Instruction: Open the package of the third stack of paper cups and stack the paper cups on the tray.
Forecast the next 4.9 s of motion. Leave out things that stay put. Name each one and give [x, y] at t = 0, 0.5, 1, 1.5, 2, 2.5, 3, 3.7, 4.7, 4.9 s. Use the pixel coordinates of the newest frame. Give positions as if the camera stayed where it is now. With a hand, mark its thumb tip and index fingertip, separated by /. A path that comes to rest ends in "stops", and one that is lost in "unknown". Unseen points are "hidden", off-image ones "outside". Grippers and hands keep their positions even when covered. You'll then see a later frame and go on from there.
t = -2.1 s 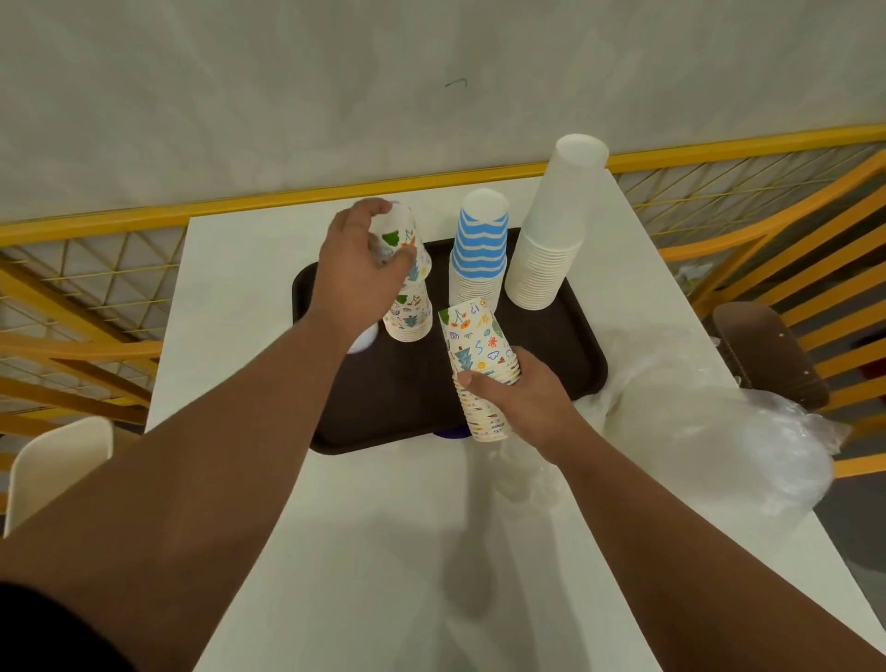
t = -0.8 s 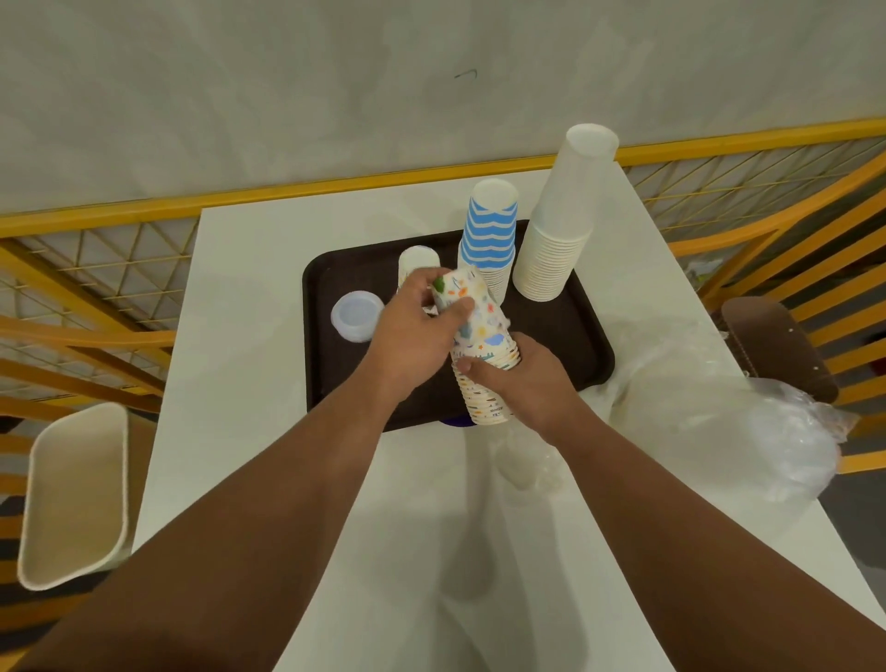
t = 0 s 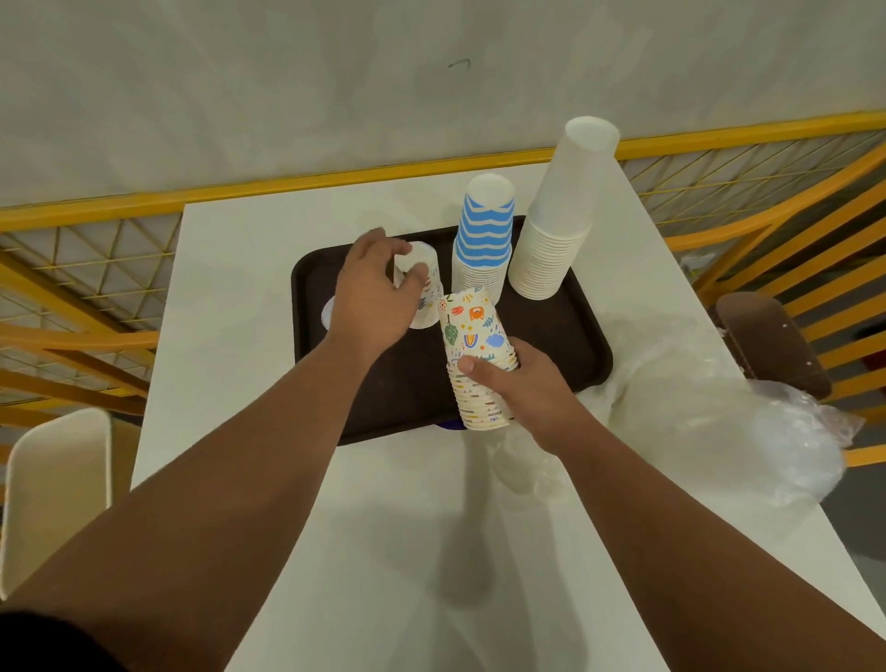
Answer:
patterned paper cup: hidden [447, 317] [413, 230] [422, 277] [417, 268] hidden hidden hidden hidden hidden
patterned paper cup: hidden hidden hidden hidden [460, 321] [421, 225] [420, 262] [420, 262] hidden hidden
patterned paper cup: hidden hidden hidden hidden hidden hidden hidden [443, 297] [415, 269] [415, 269]
left hand: [419, 265]/[407, 249] [459, 312]/[432, 290] [421, 219]/[391, 194] [424, 289]/[412, 250] [464, 308]/[447, 287] [434, 234]/[408, 193] [428, 262]/[411, 227] [436, 277]/[424, 267] [467, 320]/[450, 294] [460, 321]/[436, 303]
right hand: [458, 360]/[472, 347] [445, 363]/[466, 341] [459, 347]/[485, 327] [474, 353]/[501, 339] [453, 364]/[481, 339] [470, 353]/[500, 333] [472, 356]/[496, 339] [466, 355]/[496, 323] [485, 358]/[491, 344] [475, 372]/[491, 337]

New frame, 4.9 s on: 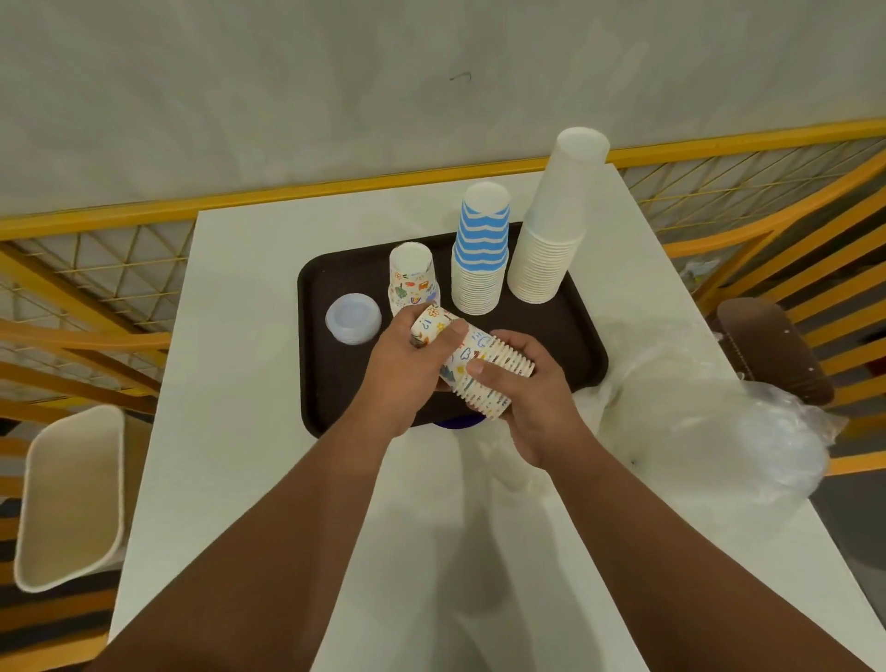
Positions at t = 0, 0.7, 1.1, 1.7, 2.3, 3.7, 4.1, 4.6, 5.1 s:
stack of patterned paper cups: [480, 366] [487, 358] [489, 355] [502, 360] [487, 356] [493, 359] stops
patterned paper cup: [446, 338] [416, 250] [417, 276] hidden hidden hidden hidden hidden hidden
patterned paper cup: hidden hidden hidden hidden hidden hidden [451, 333] [414, 241] [416, 258]
left hand: [455, 323]/[433, 305] [431, 253]/[408, 221] [418, 255]/[404, 245] [432, 246]/[402, 230] [422, 259]/[408, 241] [434, 261]/[417, 241] [453, 318]/[436, 310] [420, 248]/[400, 213] [455, 296]/[443, 283]
right hand: [468, 371]/[485, 338] [479, 368]/[506, 336] [483, 362]/[513, 333] [498, 373]/[525, 340] [482, 366]/[508, 335] [485, 371]/[514, 344] [480, 383]/[510, 346] [497, 378]/[523, 348] [502, 369]/[517, 343]

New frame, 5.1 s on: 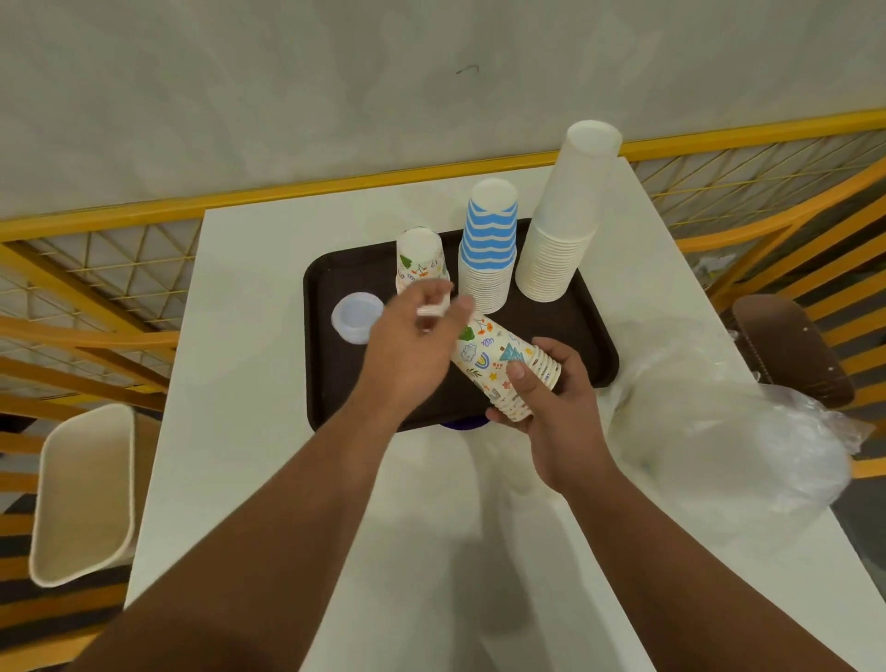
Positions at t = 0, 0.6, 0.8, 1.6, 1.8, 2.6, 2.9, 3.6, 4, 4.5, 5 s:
stack of patterned paper cups: [503, 363] [497, 366] [497, 365] [493, 349] [505, 354] [512, 355] [504, 351] stops
patterned paper cup: hidden [428, 229] [428, 221] [421, 261] [421, 261] hidden hidden hidden hidden hidden hidden
patterned paper cup: hidden hidden hidden hidden [467, 332] [425, 255] [421, 258] [421, 258] hidden hidden hidden
patterned paper cup: hidden hidden hidden hidden hidden hidden hidden [456, 324] [417, 202] [423, 242] [423, 242]
left hand: [461, 297]/[449, 283] [439, 222]/[410, 192] [438, 222]/[419, 190] [476, 333]/[459, 311] [468, 325]/[448, 312] [431, 266]/[413, 232] [476, 321]/[457, 298] [467, 302]/[433, 300] [443, 214]/[405, 184] [452, 274]/[436, 263] [447, 278]/[425, 269]
right hand: [509, 372]/[525, 345] [495, 383]/[521, 348] [495, 383]/[522, 346] [489, 376]/[521, 334] [488, 379]/[525, 334] [508, 376]/[542, 338] [502, 371]/[528, 333] [476, 377]/[519, 326] [490, 367]/[534, 328] [501, 363]/[533, 326] [490, 368]/[524, 329]

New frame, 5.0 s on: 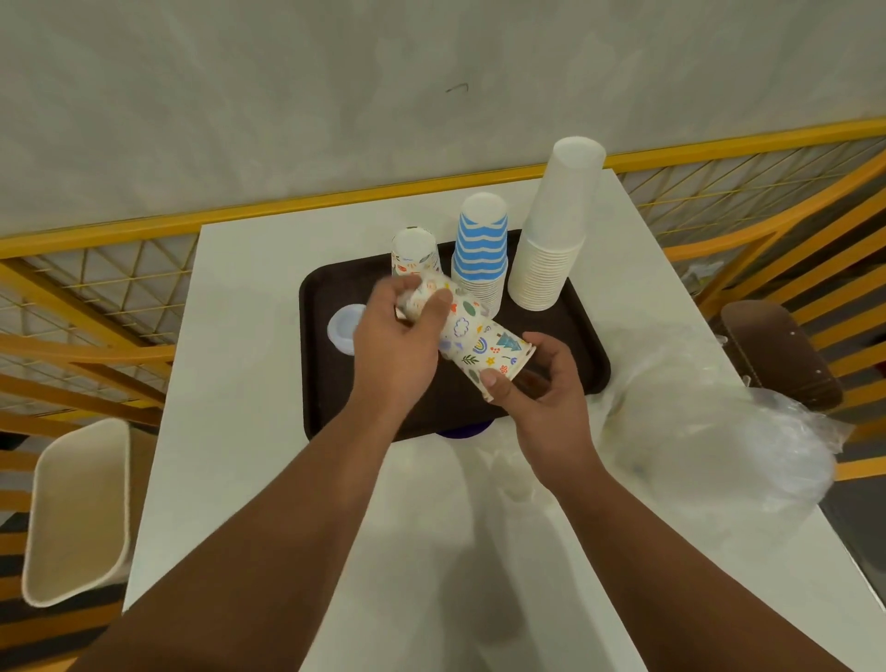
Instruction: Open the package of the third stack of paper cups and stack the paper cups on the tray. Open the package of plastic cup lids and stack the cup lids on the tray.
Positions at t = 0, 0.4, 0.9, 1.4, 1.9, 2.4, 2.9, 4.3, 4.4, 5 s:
stack of patterned paper cups: [493, 356] [492, 360] [493, 348] [490, 357] [496, 358] [470, 344] [410, 213] [414, 259] stops
patterned paper cup: [442, 308] [424, 231] [413, 256] [413, 256] hidden hidden hidden hidden hidden hidden
patterned paper cup: hidden hidden hidden [442, 310] [420, 260] [413, 257] hidden hidden hidden hidden
left hand: [440, 289]/[418, 281] [429, 237]/[413, 206] [457, 306]/[445, 298] [429, 289]/[410, 285] [422, 263]/[407, 237] [466, 330]/[442, 306] [425, 229]/[393, 185] [571, 350]/[553, 325] [638, 372]/[622, 349] [822, 496]/[781, 442]
right hand: [483, 376]/[516, 338] [490, 383]/[524, 344] [494, 374]/[525, 336] [485, 379]/[521, 339] [495, 379]/[530, 342] [478, 370]/[502, 334] [439, 380]/[462, 339] [595, 349]/[591, 319] [678, 329]/[668, 307] [832, 440]/[779, 438]

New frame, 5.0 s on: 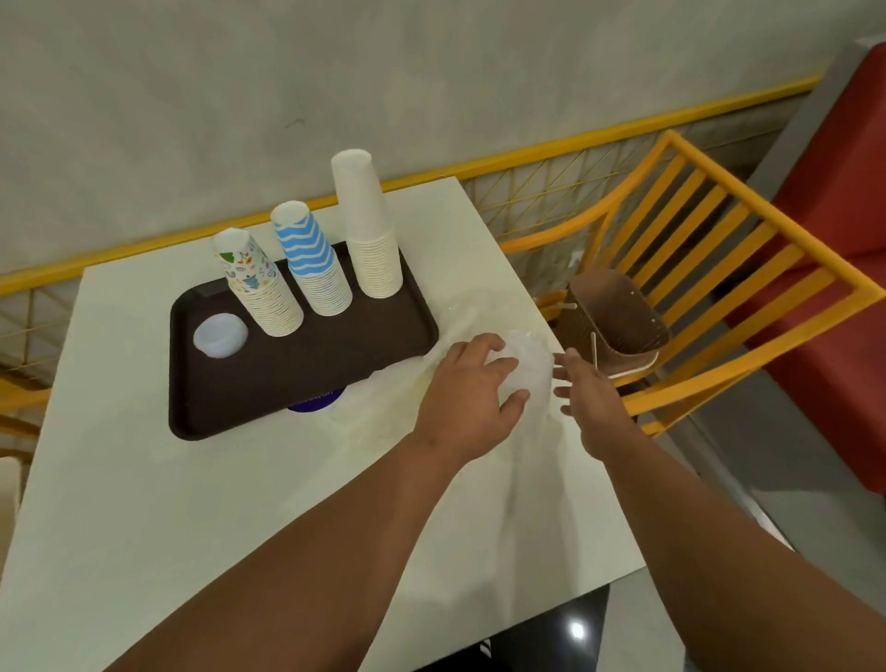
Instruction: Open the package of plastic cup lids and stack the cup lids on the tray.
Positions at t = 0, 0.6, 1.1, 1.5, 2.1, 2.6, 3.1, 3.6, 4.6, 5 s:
stack of plastic cup lids: [522, 374] [522, 409] [456, 458] [312, 523] [255, 456] [287, 365] [151, 351] [145, 370] [268, 517] [263, 516]
clear plastic lid bag: [527, 371] [528, 412] [467, 460] [336, 519] [296, 440] [312, 360] [236, 338] [237, 344] [331, 490] [330, 486]
left hand: [529, 385]/[514, 354] [535, 440]/[512, 404] [464, 502]/[436, 453] [312, 571]/[277, 520] [276, 530]/[227, 428] [345, 423]/[281, 361] [236, 356]/[248, 323] [240, 376]/[199, 336] [321, 547]/[273, 483] [321, 549]/[277, 476]
right hand: [569, 351]/[544, 360] [517, 422]/[517, 430] [482, 465]/[479, 482] [379, 499]/[372, 541] [302, 447]/[275, 442] [339, 383]/[327, 403] [284, 411]/[263, 348] [317, 344]/[276, 358] [358, 512]/[344, 518] [373, 513]/[358, 504]

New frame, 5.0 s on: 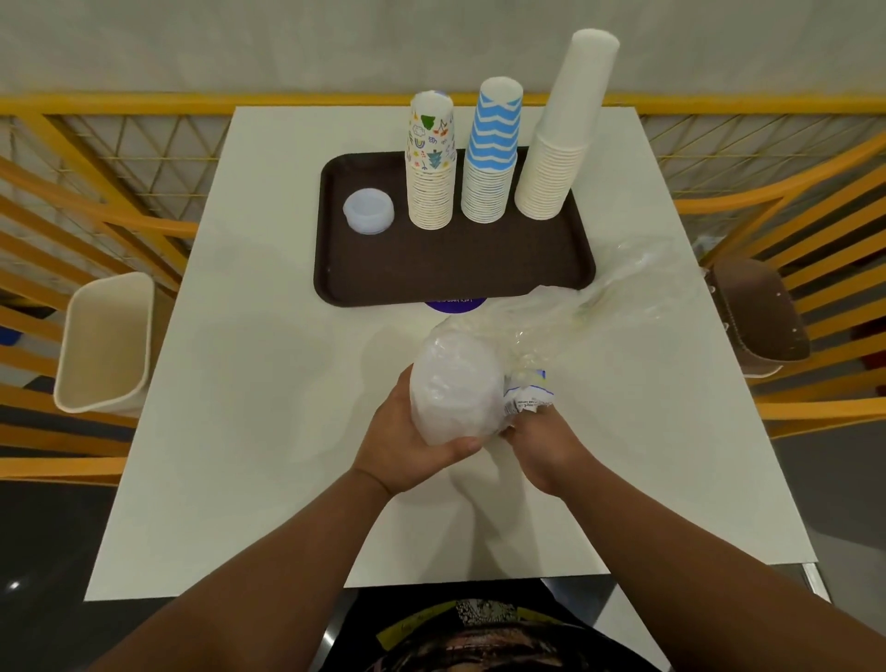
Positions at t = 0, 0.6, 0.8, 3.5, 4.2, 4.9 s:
stack of plastic cup lids: [458, 392] [465, 393] [467, 396] [479, 423] stops
clear plastic lid bag: [471, 388] [474, 386] [476, 387] [529, 239] [615, 115] [874, 152]
left hand: [484, 442]/[442, 362] [468, 450]/[419, 333] [470, 409]/[449, 341] outside/[509, 16] outside outside
right hand: [504, 427]/[499, 414] [503, 408]/[480, 386] [500, 408]/[477, 385] [611, 217]/[563, 214] outside outside

